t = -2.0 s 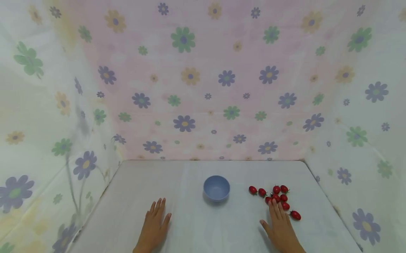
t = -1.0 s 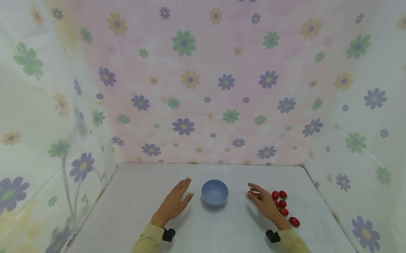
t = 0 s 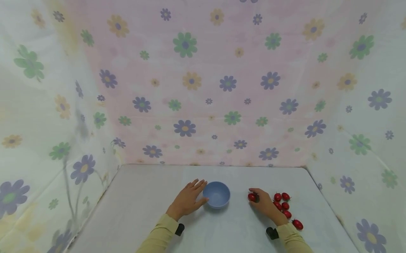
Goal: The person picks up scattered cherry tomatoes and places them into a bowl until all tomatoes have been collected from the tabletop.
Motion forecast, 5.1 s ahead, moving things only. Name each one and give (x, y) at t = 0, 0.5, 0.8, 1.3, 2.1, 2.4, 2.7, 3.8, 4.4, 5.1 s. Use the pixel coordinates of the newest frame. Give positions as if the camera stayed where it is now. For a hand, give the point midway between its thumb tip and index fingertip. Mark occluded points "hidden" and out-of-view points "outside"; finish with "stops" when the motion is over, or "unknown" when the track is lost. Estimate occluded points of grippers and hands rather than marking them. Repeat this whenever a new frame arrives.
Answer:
red cherry tomato: (252, 197) (251, 197) (251, 197) (251, 196) (249, 194) (247, 192) (246, 191) (233, 188) (228, 190) (223, 190)
right hand: (246, 196) (246, 198) (246, 198) (246, 198) (243, 194) (241, 193) (240, 192) (226, 189) (221, 191) (216, 191)

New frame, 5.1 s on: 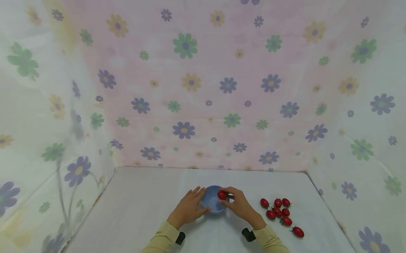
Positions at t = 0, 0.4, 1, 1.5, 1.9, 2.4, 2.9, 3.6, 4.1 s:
red cherry tomato: (222, 195) (214, 204) stops
right hand: (215, 196) (214, 196) (218, 195) (227, 199) (240, 197) (255, 197) (264, 198) (272, 200) (276, 200)

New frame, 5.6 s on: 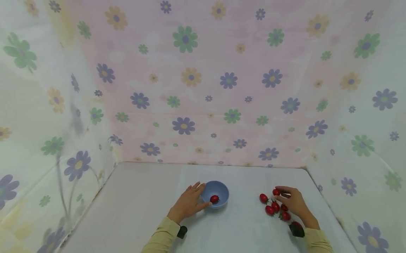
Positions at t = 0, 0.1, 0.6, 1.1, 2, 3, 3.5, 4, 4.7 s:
red cherry tomato: (277, 192) (274, 191) (264, 195) (247, 197) (232, 189) (222, 189) (220, 196) stops
right hand: (270, 192) (269, 192) (259, 194) (241, 197) (227, 190) (217, 189) (217, 189) (216, 189) (224, 194)

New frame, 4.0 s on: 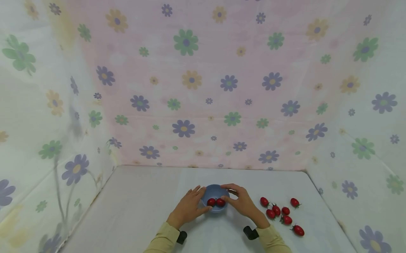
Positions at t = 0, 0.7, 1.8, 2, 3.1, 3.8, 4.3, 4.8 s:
red cherry tomato: (265, 202) (265, 202) (265, 202) (265, 202) (264, 201) (255, 191) (249, 189) (239, 189)
right hand: (217, 192) (225, 197) (252, 195) (253, 198) (255, 202) (248, 191) (242, 189) (232, 190)

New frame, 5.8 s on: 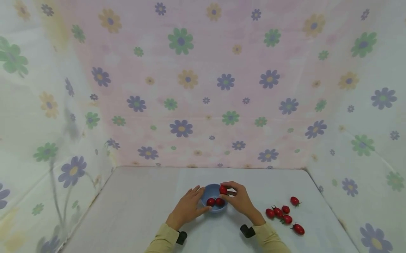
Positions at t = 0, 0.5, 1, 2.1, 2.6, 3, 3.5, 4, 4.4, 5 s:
red cherry tomato: (223, 190) (221, 190) (215, 205) stops
red cherry tomato: (285, 209) (285, 209) (285, 209) (285, 209) (285, 209) hidden hidden hidden (284, 203) (280, 202)
right hand: (216, 190) (214, 190) (213, 191) (230, 203) (258, 215) (270, 213) stops

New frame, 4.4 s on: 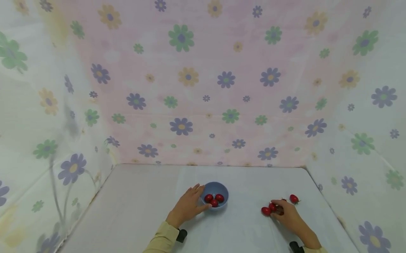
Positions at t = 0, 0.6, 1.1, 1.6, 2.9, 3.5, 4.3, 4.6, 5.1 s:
red cherry tomato: (273, 207) (273, 208) (273, 205) (267, 200) (249, 193) (240, 189) (224, 186) (219, 184) (215, 186)
right hand: (267, 209) (267, 210) (267, 207) (262, 200) (244, 193) (235, 190) (219, 186) (215, 185) (211, 186)

